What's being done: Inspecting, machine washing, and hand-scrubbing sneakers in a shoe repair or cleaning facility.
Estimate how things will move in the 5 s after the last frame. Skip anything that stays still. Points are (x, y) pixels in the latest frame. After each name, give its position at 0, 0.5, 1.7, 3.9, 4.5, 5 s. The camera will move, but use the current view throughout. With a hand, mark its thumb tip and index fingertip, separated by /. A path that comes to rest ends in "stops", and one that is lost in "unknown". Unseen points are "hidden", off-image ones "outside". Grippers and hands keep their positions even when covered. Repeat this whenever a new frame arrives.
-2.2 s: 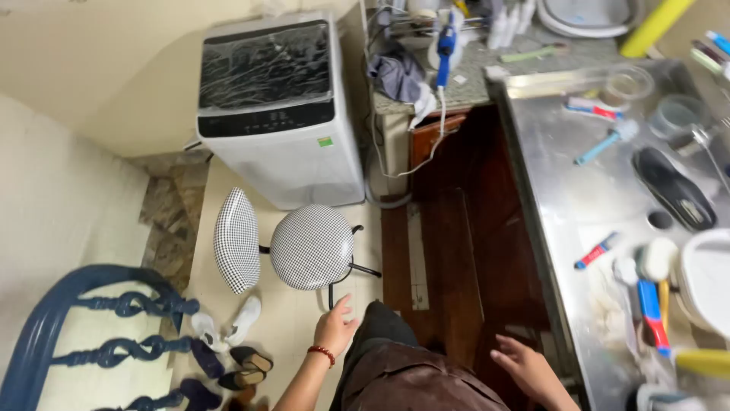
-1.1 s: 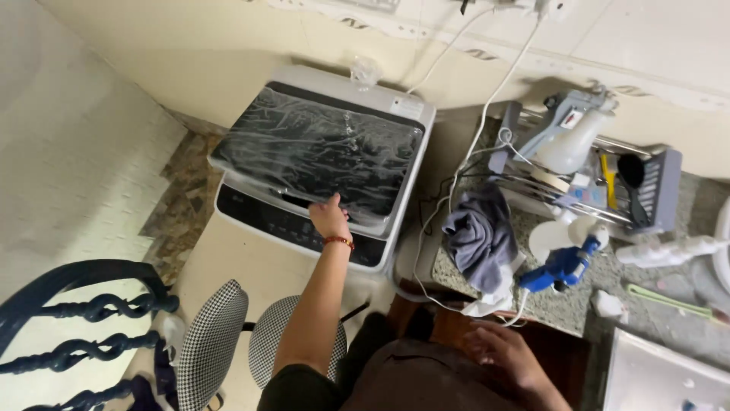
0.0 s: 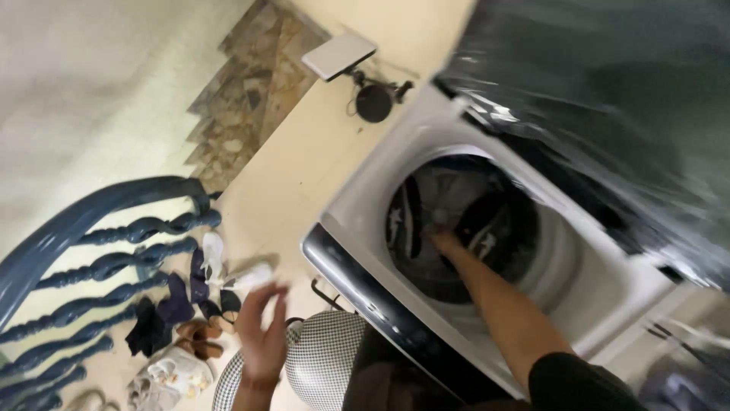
grey sneaker with white star: (403, 220) (425, 238) outside hidden outside outside
left hand: (283, 299)/(277, 285) (287, 400)/(283, 393) outside unknown
right hand: (421, 232)/(428, 227) (424, 225)/(424, 230) outside unknown

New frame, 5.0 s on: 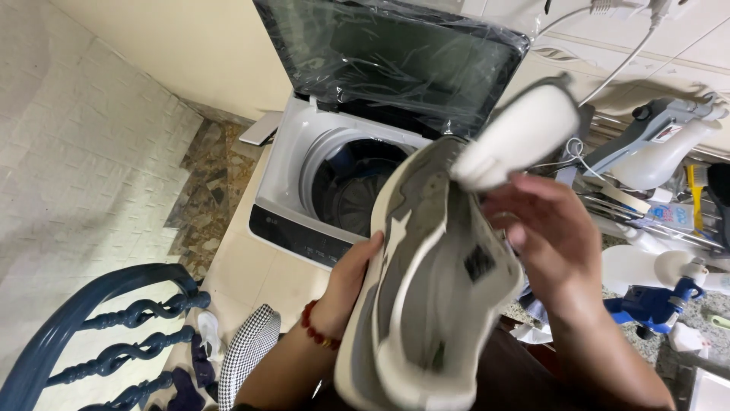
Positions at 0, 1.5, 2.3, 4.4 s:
grey sneaker with white star: (431, 274) (314, 340) (337, 379) (319, 366)
grey sneaker with white star: (400, 201) (400, 201) (405, 196) outside
left hand: (374, 234)/(417, 238) (295, 332)/(311, 325) (326, 403)/(319, 401) outside
right hand: (520, 235)/(524, 186) (371, 244)/(368, 232) (391, 207)/(419, 195) unknown

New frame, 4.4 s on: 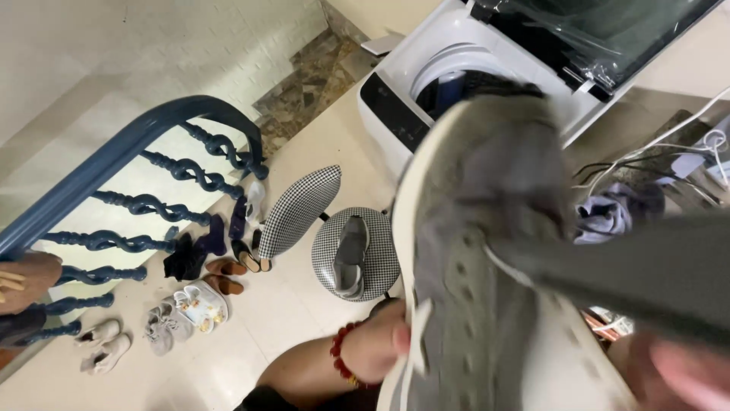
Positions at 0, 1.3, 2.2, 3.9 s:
grey sneaker with white star: (490, 263) (417, 302) (540, 372) (386, 262)
left hand: (399, 332)/(474, 310) (370, 310)/(379, 249) (426, 358)/(487, 381) (372, 273)/(369, 265)

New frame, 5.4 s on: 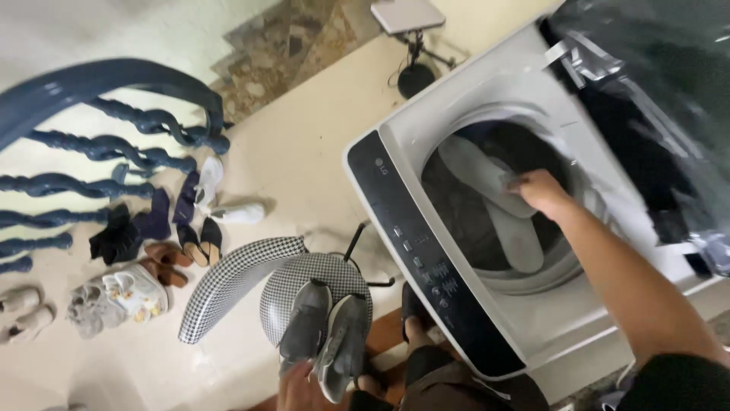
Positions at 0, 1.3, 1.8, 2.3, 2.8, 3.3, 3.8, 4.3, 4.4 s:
grey insole with blue underside: (485, 174) hidden hidden (255, 371) outside outside outside outside outside
grey insole with blue underside: (516, 232) hidden hidden (297, 384) outside outside outside outside outside
bunch of white shoelaces: hidden hidden (492, 176) (559, 300) outside outside outside outside outside
right hand: (507, 189)/(509, 193) (461, 183)/(469, 154) (502, 156)/(497, 160) (614, 310)/(587, 272) outside outside outside outside outside

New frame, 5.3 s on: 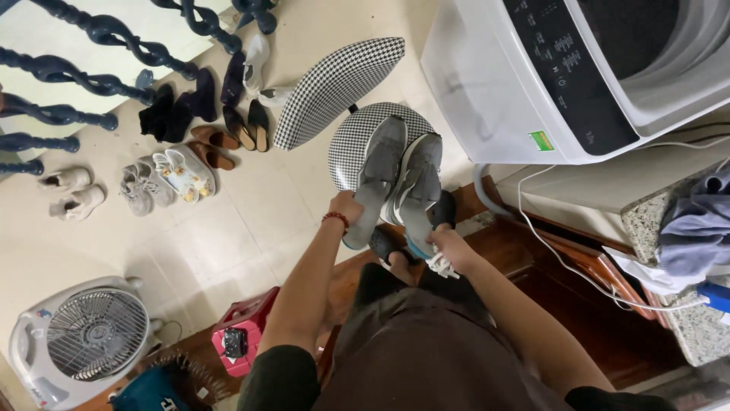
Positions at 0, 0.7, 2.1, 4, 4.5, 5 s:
grey sneaker with white star: (381, 162) (380, 161) (349, 199) outside outside outside
grey sneaker with white star: (416, 177) (416, 182) (425, 183) hidden hidden outside
grey insole with blue underside: (366, 210) (370, 201) (359, 242) outside outside outside
grey insole with blue underside: (417, 224) (413, 225) (405, 210) hidden hidden outside
bunch of white shoelaces: (441, 265) hidden (428, 187) hidden hidden hidden
left hand: (356, 204)/(353, 200) (367, 188)/(356, 175) (333, 218)/(332, 214) outside outside outside
right hand: (430, 237)/(433, 249) (425, 228)/(426, 238) (424, 193)/(440, 199) unknown

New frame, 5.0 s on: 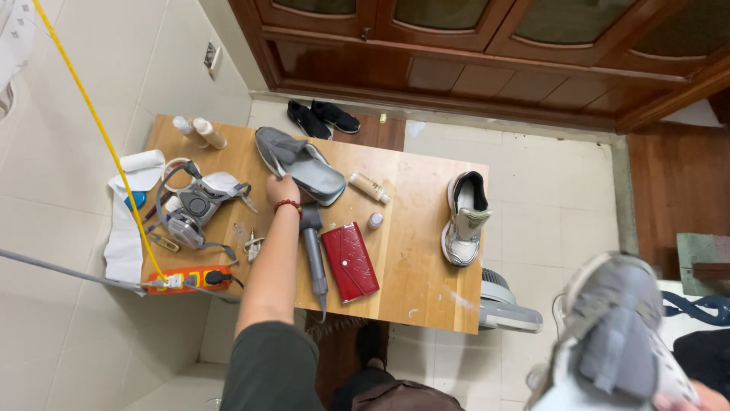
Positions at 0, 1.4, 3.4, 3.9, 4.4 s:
grey sneaker with white star: (614, 337) (387, 171) (378, 172) stops
grey insole with blue underside: (576, 397) (417, 174) (416, 184) stops
bunch of white shoelaces: hidden (452, 157) (405, 150) (396, 170) (396, 170)
left hand: (284, 174)/(282, 174) (366, 146)/(372, 138) unknown
right hand: (672, 387)/(669, 391) (425, 134)/(437, 135) (393, 123)/(402, 136) (490, 233)/(486, 227) outside

